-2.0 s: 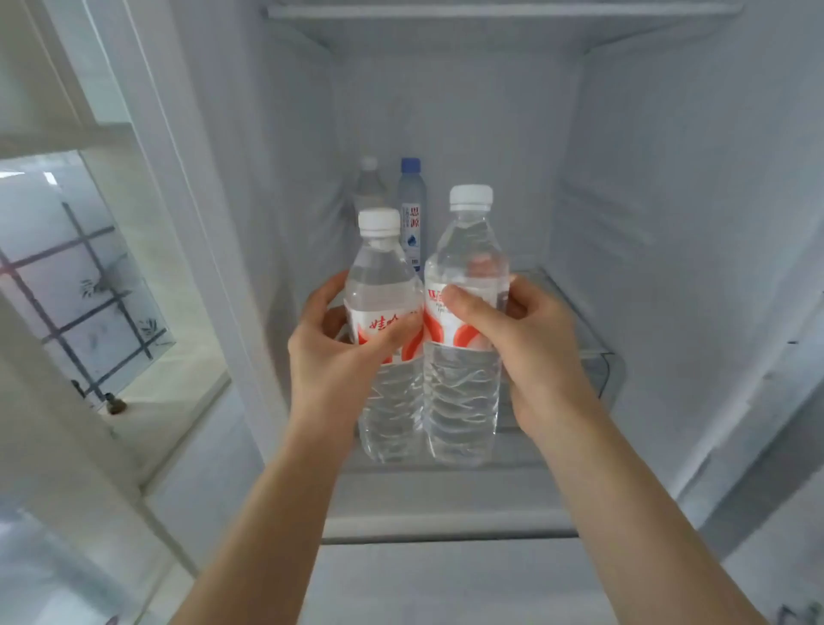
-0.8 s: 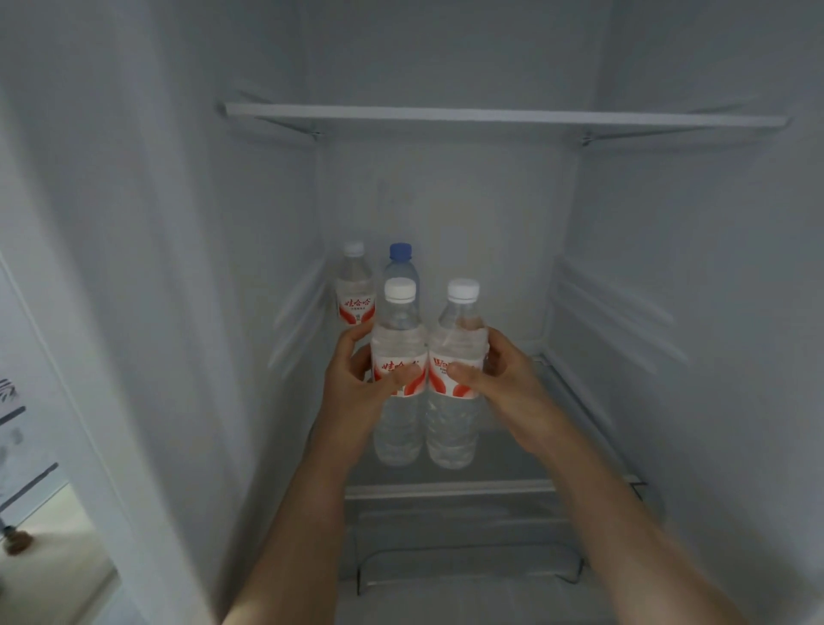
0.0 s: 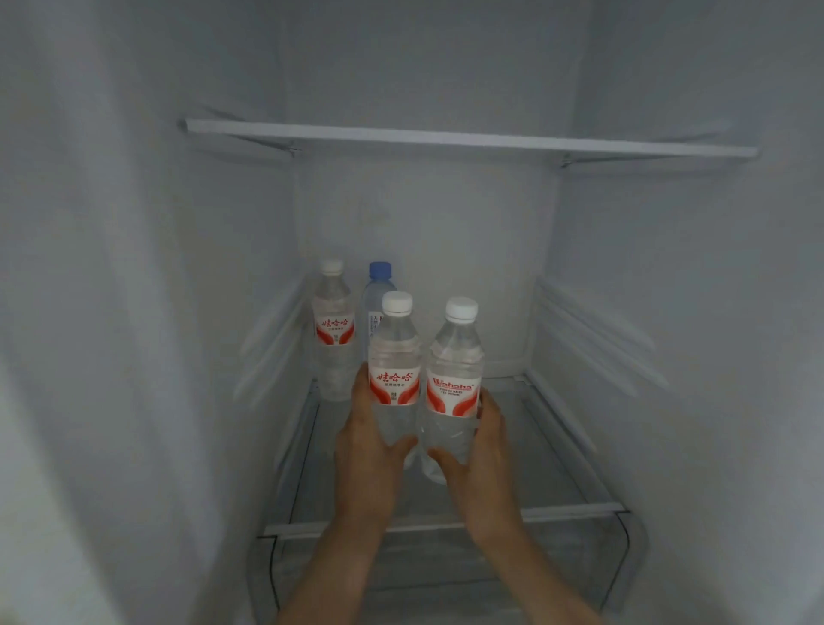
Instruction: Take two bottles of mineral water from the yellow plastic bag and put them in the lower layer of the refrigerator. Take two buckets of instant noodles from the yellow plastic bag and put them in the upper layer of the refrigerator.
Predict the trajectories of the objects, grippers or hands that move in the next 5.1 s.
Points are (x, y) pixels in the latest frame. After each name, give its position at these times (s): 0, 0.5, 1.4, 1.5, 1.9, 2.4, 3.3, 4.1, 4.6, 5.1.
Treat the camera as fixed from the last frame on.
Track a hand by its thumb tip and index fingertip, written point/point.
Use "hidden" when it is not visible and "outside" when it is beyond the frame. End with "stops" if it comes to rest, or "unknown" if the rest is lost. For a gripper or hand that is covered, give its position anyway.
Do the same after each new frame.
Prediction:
water bottle with white cap and red label: (395, 383) (417, 344) (425, 325) (425, 326) (425, 324) (425, 324) hidden hidden hidden hidden
water bottle with white cap and red label: (453, 392) (473, 351) (468, 323) (468, 324) (468, 326) (468, 326) hidden hidden hidden hidden
left hand: (425, 419)/(384, 370) (436, 391)/(392, 335) (433, 397)/(411, 346) (430, 387)/(414, 346) (426, 389)/(418, 345) (460, 471)/(466, 431) unknown
right hand: (425, 449)/(467, 384) (453, 399)/(486, 349) (453, 369)/(477, 335) (453, 369)/(477, 333) (469, 375)/(492, 348) (516, 461)/(525, 428) unknown

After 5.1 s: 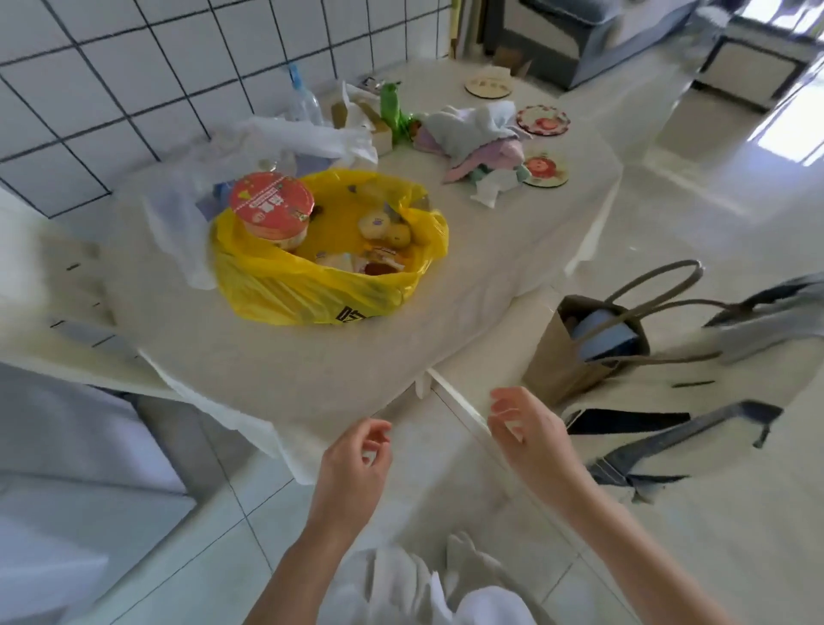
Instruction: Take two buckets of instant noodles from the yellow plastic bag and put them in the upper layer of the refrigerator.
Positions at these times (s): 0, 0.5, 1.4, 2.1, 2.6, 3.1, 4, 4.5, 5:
red instant noodle bucket: (272, 210) (272, 210) (274, 207) (322, 206) (325, 221) (319, 216) (344, 169) (380, 186) (381, 194)
purple instant noodle bucket: hidden hidden hidden (261, 195) (265, 229) (268, 235) (288, 218) (317, 196) (317, 206)
left hand: (383, 441)/(393, 428) (347, 342)/(352, 335) (252, 206)/(231, 209) (295, 192)/(289, 200) (276, 236)/(264, 234) (280, 227)/(282, 240) (307, 220)/(318, 227) (314, 210)/(317, 206) (319, 200)/(301, 229)
right hand: (492, 420)/(489, 397) (414, 292)/(409, 282) (302, 180)/(317, 188) (320, 181)/(330, 189) (330, 204)/(347, 199) (318, 194)/(335, 191) (349, 147)/(364, 143) (378, 173)/(389, 158) (378, 183)/(383, 162)

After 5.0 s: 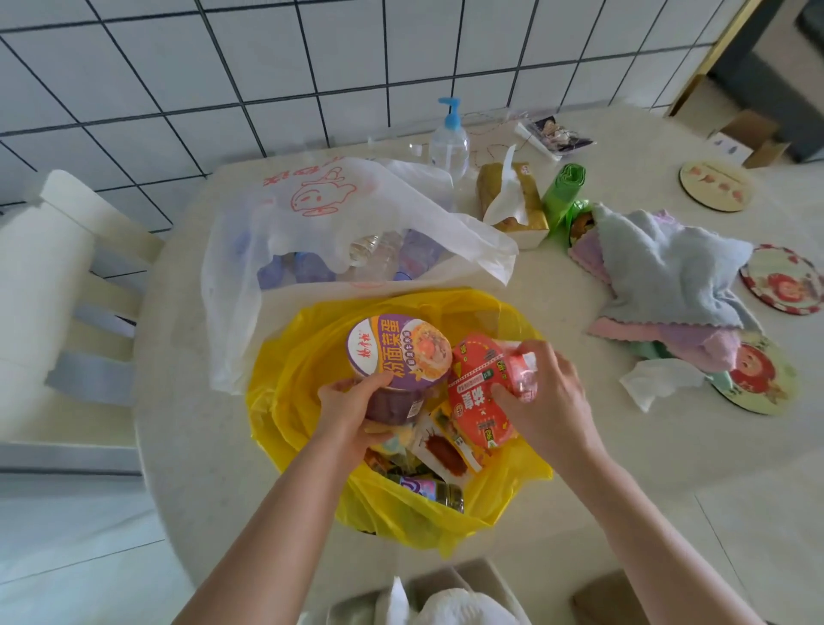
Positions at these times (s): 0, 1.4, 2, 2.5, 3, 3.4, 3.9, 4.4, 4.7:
red instant noodle bucket: (492, 390) outside outside outside outside outside outside hidden hidden
purple instant noodle bucket: (397, 363) outside outside hidden hidden outside hidden hidden hidden
left hand: (398, 371)/(364, 379) outside unknown
right hand: (494, 385)/(516, 348) outside outside outside outside outside unknown

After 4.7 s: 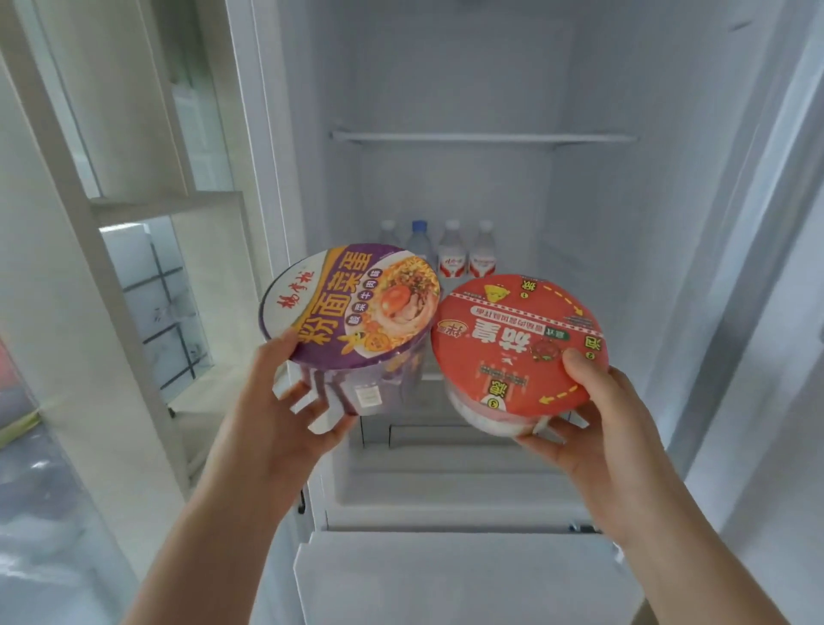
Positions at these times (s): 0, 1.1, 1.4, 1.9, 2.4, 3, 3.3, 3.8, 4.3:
red instant noodle bucket: (518, 353) (534, 49) (511, 66) (510, 84) (496, 88) (477, 102) (475, 105) (471, 100) (471, 100)
purple instant noodle bucket: (353, 323) (408, 45) (405, 71) (414, 97) (425, 100) (406, 108) (403, 110) (401, 102) (401, 102)
left hand: (300, 332)/(309, 342) outside/(382, 25) outside/(388, 44) (385, 25)/(347, 28) (444, 77)/(432, 55) (422, 101)/(422, 66) (419, 106)/(422, 66) (417, 108)/(416, 88) (448, 160)/(455, 145)
right hand: (568, 358)/(555, 346) (558, 26)/(568, 61) (526, 19)/(537, 57) (555, 33)/(541, 83) (486, 95)/(497, 49) (473, 111)/(471, 79) (469, 114)/(466, 82) (475, 107)/(488, 81) (490, 158)/(501, 134)

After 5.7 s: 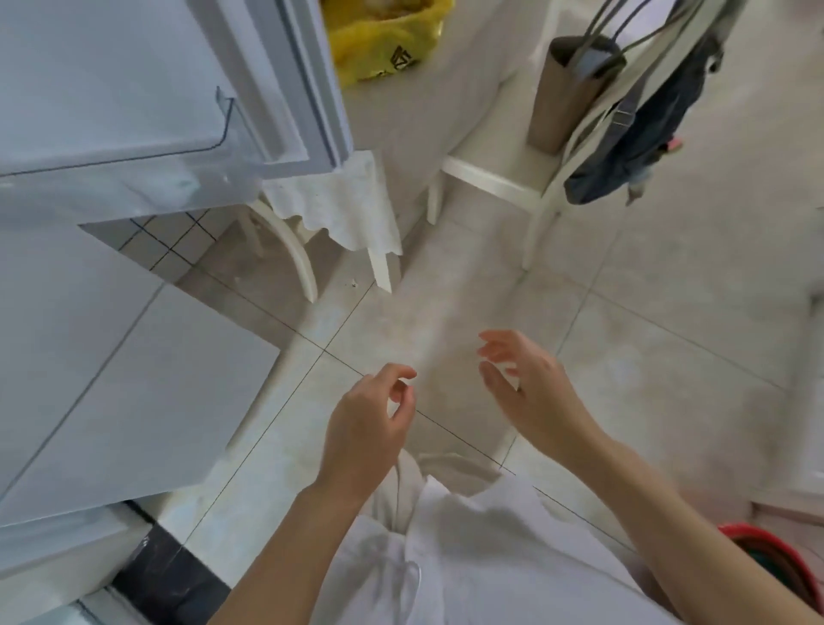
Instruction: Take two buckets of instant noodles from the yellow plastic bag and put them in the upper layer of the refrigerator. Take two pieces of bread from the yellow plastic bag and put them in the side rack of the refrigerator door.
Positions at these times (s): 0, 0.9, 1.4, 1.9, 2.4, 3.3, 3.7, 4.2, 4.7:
bread bun in clear wrapper: hidden (366, 33) (366, 33) (366, 33) (366, 33) (372, 23) (359, 12) outside outside
left hand: (409, 390)/(415, 376) (460, 121)/(464, 114) (460, 54)/(465, 48) (418, 12)/(420, 7) outside (382, 27)/(340, 9) (369, 11)/outside outside outside
right hand: (484, 364)/(480, 338) (535, 81)/(528, 74) outside outside outside outside outside outside outside

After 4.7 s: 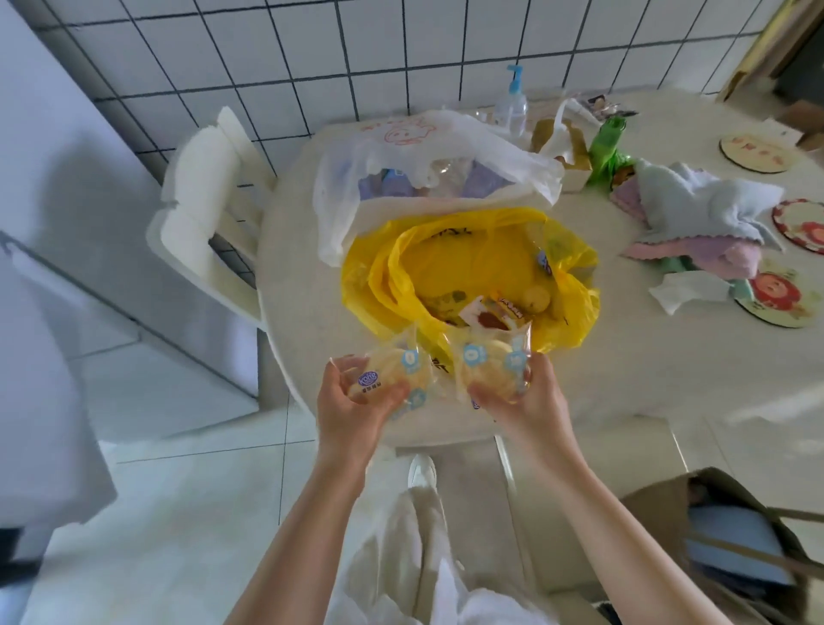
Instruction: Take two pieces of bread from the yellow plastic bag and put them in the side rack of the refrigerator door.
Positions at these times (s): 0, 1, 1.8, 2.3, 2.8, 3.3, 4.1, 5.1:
bread bun in clear wrapper: (394, 376) outside outside outside hidden hidden hidden hidden
bread bun in clear wrapper: (491, 365) outside outside outside hidden hidden hidden hidden
left hand: (408, 384)/(368, 361) outside outside outside unknown
right hand: (472, 387)/(506, 356) outside outside outside unknown

